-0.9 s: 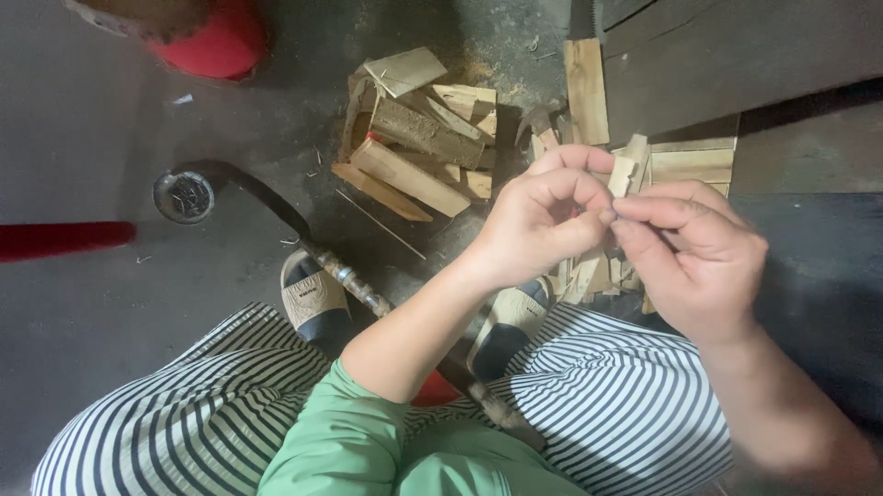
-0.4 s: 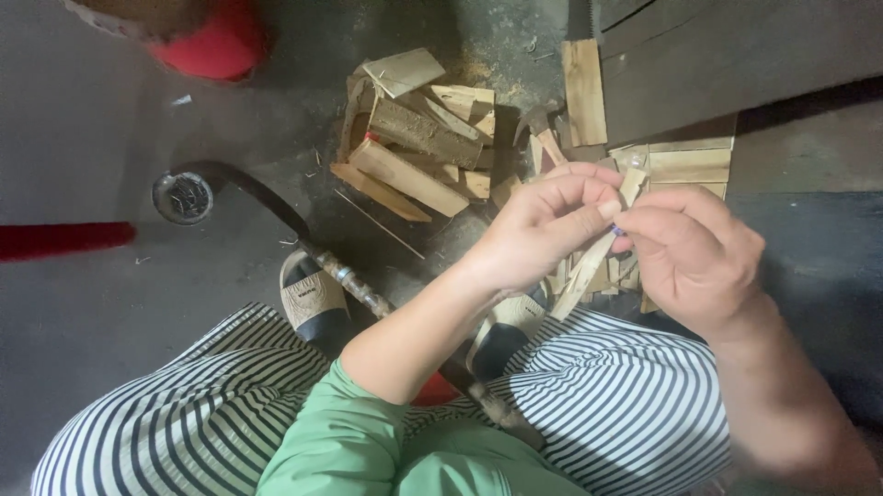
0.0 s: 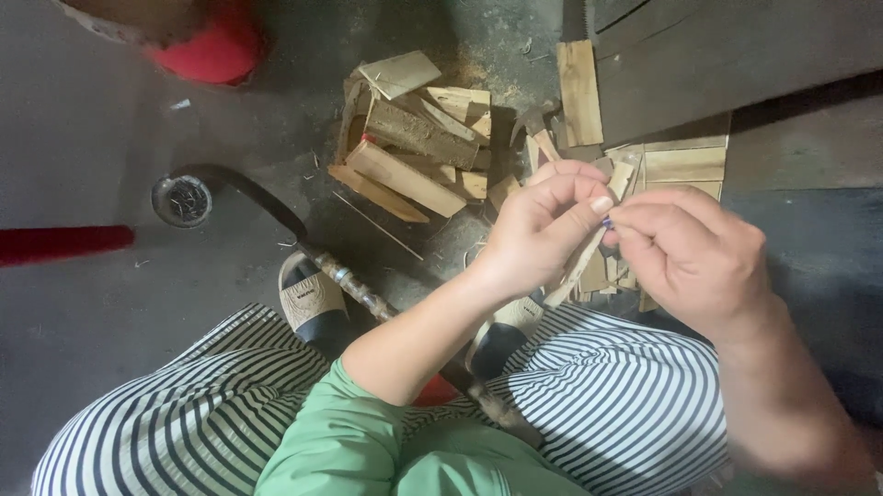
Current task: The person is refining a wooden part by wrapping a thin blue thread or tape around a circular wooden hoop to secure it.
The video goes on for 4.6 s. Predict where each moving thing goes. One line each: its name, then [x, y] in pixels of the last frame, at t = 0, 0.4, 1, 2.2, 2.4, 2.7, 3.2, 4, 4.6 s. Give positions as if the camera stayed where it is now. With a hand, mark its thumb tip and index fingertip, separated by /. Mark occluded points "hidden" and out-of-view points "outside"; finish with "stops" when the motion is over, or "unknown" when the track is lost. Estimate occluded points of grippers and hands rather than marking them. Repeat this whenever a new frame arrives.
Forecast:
thin wooden hoop: [597, 227] [604, 193] [599, 192] [577, 201] [569, 197] [570, 174] [595, 167] [677, 200] [699, 231]
blue binding thread: [607, 223] [616, 216] [628, 207] [596, 201] [583, 198] [573, 197] [569, 203] [614, 201] [622, 206]
left hand: [602, 209]/[607, 214] [603, 211]/[605, 208] [605, 214]/[607, 206] [575, 186]/[582, 184] [560, 175]/[567, 172] [551, 170]/[559, 170] [567, 175]/[577, 175] [605, 218]/[617, 194] [601, 233]/[619, 211]
right hand: [622, 222]/[619, 211] [633, 224]/[633, 215] [646, 201]/[650, 200] [625, 206]/[634, 208] [609, 215]/[616, 217] [594, 219]/[604, 224] [625, 197]/[600, 180] [661, 196]/[643, 176] [689, 187]/[673, 170]

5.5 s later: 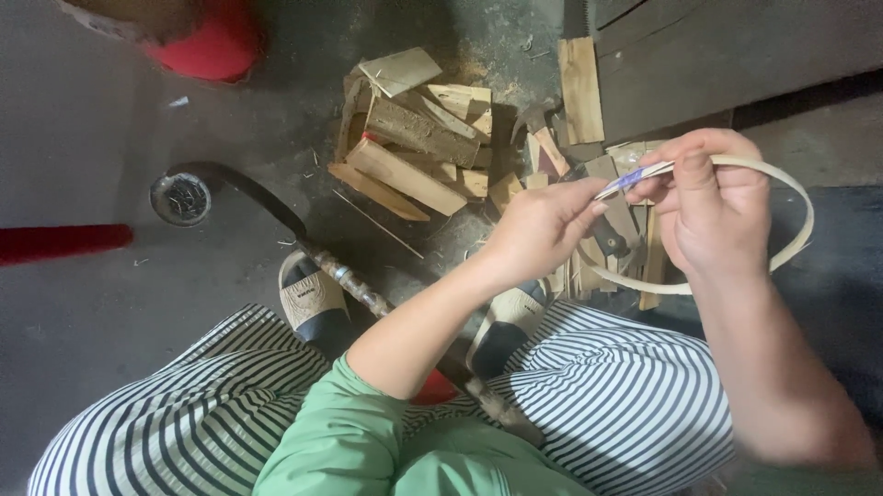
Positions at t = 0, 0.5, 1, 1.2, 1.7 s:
thin wooden hoop: [695, 225] [729, 199] [701, 195] [688, 184] [687, 204]
blue binding thread: [629, 179] [766, 133] [738, 155] [713, 162] [679, 204]
left hand: [594, 207]/[611, 198] [598, 157]/[591, 102] [181, 282]/[177, 268] [242, 383]/[240, 351] [299, 241]/[290, 214]
right hand: [695, 154]/[683, 146] [791, 149]/[768, 131] [765, 153]/[736, 139] [747, 152]/[729, 127] [730, 178]/[699, 150]

